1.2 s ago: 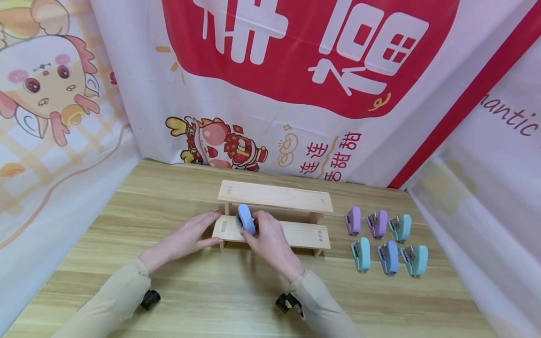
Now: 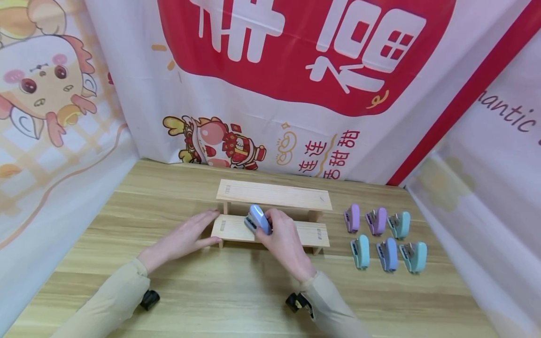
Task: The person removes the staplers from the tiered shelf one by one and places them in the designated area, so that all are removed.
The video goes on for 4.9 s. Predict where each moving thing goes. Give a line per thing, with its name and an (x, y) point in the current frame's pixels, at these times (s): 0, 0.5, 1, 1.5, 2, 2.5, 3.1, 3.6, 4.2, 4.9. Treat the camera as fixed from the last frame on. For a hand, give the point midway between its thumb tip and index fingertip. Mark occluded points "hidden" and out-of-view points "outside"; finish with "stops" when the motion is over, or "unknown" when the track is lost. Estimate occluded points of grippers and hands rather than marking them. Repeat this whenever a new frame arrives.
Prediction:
blue mini stapler: (258, 221) (275, 220) (303, 220) (336, 224) (357, 225) (385, 229) (419, 235) (437, 240) (446, 245) (442, 249)
right hand: (257, 224) (274, 223) (303, 223) (335, 227) (357, 231) (385, 235) (418, 241) (436, 246) (444, 251) (442, 255)

